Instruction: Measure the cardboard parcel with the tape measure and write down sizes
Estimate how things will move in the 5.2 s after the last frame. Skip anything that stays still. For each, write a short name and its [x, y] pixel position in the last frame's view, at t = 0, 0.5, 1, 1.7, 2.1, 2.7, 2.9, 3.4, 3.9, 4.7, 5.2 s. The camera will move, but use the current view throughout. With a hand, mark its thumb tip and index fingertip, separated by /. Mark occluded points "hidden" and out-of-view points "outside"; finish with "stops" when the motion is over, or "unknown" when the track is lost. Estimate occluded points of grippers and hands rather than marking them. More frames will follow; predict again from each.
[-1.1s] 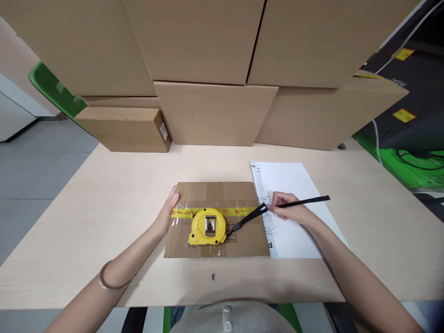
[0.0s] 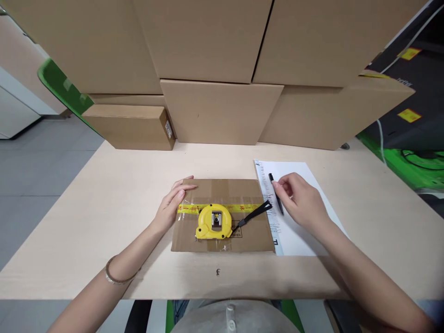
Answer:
cardboard parcel with yellow tape: [223, 215] [220, 216] [221, 218] [222, 216] [220, 216] [221, 221] [219, 223] [221, 212] stops
yellow tape measure: [214, 222] [212, 217] [201, 201] [287, 204] [287, 202] [188, 200] [221, 197] [259, 242] [249, 212] [241, 164] [255, 235]
left hand: [185, 189]/[196, 188] [172, 187]/[195, 188] [179, 200]/[194, 188] [182, 201]/[194, 188] [183, 201]/[195, 189] [167, 189]/[193, 186] [177, 198]/[194, 185] [233, 273]/[230, 246] [236, 277]/[247, 245] [241, 285]/[257, 250] [230, 285]/[236, 226]
right hand: [272, 185]/[274, 192] [203, 237]/[208, 205] [198, 215]/[190, 193] [282, 216]/[279, 203] [280, 215]/[280, 204] [187, 208]/[184, 199] [217, 213]/[212, 201] [270, 245]/[251, 247] [260, 211]/[242, 220] [252, 166]/[235, 169] [271, 236]/[250, 234]

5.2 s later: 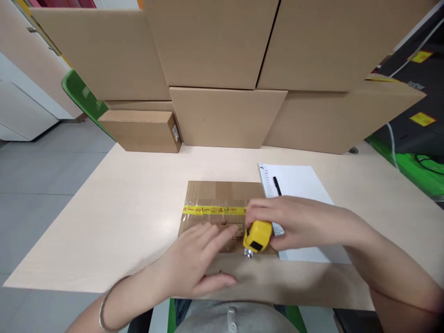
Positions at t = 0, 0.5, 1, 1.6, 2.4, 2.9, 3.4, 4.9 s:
cardboard parcel with yellow tape: [226, 215] [225, 214] [238, 219] [240, 224] [241, 220] [238, 229] [229, 216] [229, 210]
yellow tape measure: [258, 237] [289, 203] [281, 192] [250, 207] [217, 203] [194, 201] [222, 216] [219, 211]
black pen: [277, 188] [277, 188] [277, 188] [277, 188] [277, 188] [277, 188] [277, 188] [310, 198]
left hand: [233, 283]/[239, 226] [185, 188]/[203, 190] [199, 249]/[186, 196] [197, 257]/[189, 211] [197, 253]/[191, 210] [197, 255]/[178, 195] [196, 189]/[202, 181] [192, 191]/[198, 180]
right hand: [274, 237]/[253, 235] [282, 201]/[283, 205] [266, 207]/[269, 188] [245, 221]/[243, 207] unknown

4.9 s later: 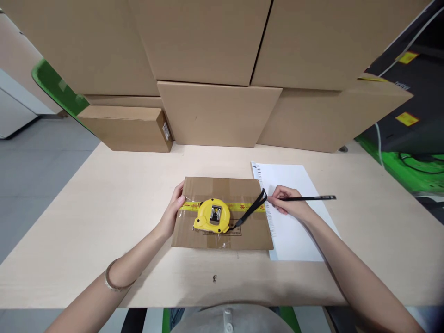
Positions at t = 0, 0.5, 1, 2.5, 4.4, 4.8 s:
yellow tape measure: [213, 216] [213, 216] [213, 216] [213, 216] [286, 200] [210, 195]
black pen: [303, 199] [315, 235] [310, 229] [278, 198] [282, 207] [282, 207]
right hand: [265, 196]/[276, 201] [270, 226]/[286, 233] [269, 226]/[285, 233] [277, 205]/[291, 220] [281, 212]/[281, 199] [208, 205]/[207, 194]

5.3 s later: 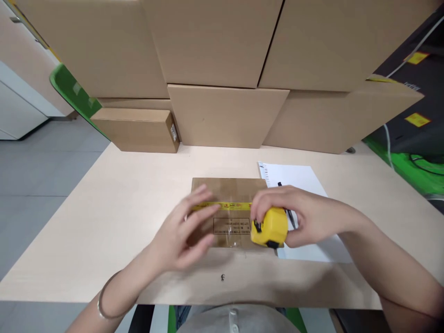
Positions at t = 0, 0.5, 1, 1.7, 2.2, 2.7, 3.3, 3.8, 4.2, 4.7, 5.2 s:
cardboard parcel with yellow tape: [231, 212] [232, 211] [230, 210] [232, 212] [230, 222] [239, 242] [242, 228] [241, 226] [235, 236] [227, 225] [227, 224]
yellow tape measure: [269, 228] [258, 210] [247, 163] [293, 188] [323, 202] [199, 206] [312, 213] [320, 213] [193, 210] [226, 227] [225, 223]
left hand: [210, 231]/[220, 208] [244, 270]/[262, 247] [246, 274]/[263, 246] [191, 196]/[189, 180] [188, 201]/[191, 178] [195, 265]/[172, 205] [195, 265]/[195, 224] [195, 262]/[194, 223] [190, 260]/[178, 205] [190, 193]/[195, 196] [185, 196]/[194, 185]
right hand: [276, 233]/[258, 224] [269, 208]/[250, 212] [257, 164]/[241, 162] [288, 200]/[286, 194] [325, 207]/[310, 195] [200, 228]/[199, 204] [306, 229]/[298, 212] [310, 228]/[308, 213] [196, 224]/[187, 199] [217, 223]/[215, 216] [277, 185]/[291, 197]

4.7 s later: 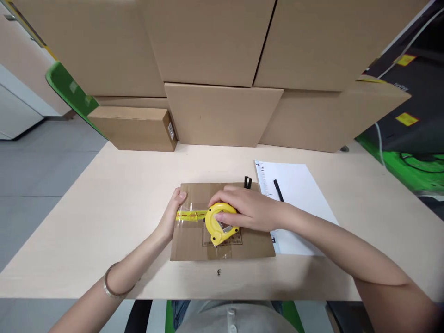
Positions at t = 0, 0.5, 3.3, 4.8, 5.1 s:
yellow tape measure: [222, 223] [221, 219] [221, 219] [197, 205] [268, 202]
black pen: [279, 191] [282, 200] [286, 202] [277, 217] [277, 217]
left hand: [187, 190]/[191, 193] [182, 192]/[191, 183] [183, 193]/[185, 178] [172, 198]/[192, 189] [182, 204]/[193, 192]
right hand: [212, 217]/[211, 211] [272, 182]/[285, 193] [281, 210]/[296, 227] [190, 219]/[187, 196] [261, 215]/[258, 201]

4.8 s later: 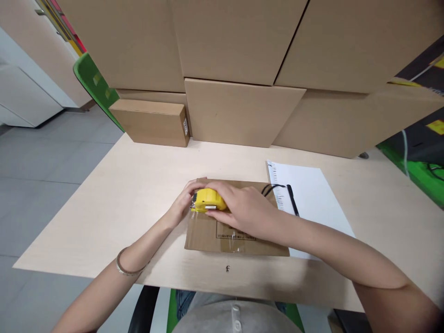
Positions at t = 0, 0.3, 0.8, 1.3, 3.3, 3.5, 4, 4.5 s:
cardboard parcel with yellow tape: [236, 220] [236, 217] [236, 217] hidden [235, 216] [237, 211] [246, 216] [249, 211]
yellow tape measure: [209, 200] [282, 203] [297, 203] [207, 195] [293, 202] [313, 201] [228, 190] [277, 196]
left hand: [187, 191]/[205, 185] [196, 198]/[207, 187] [196, 197]/[206, 187] unknown
right hand: [205, 213]/[202, 191] [277, 214]/[272, 201] [289, 215]/[286, 204] [214, 208]/[203, 194] [292, 206]/[292, 204] [308, 209]/[308, 207] [232, 209]/[224, 179] [281, 209]/[267, 191]

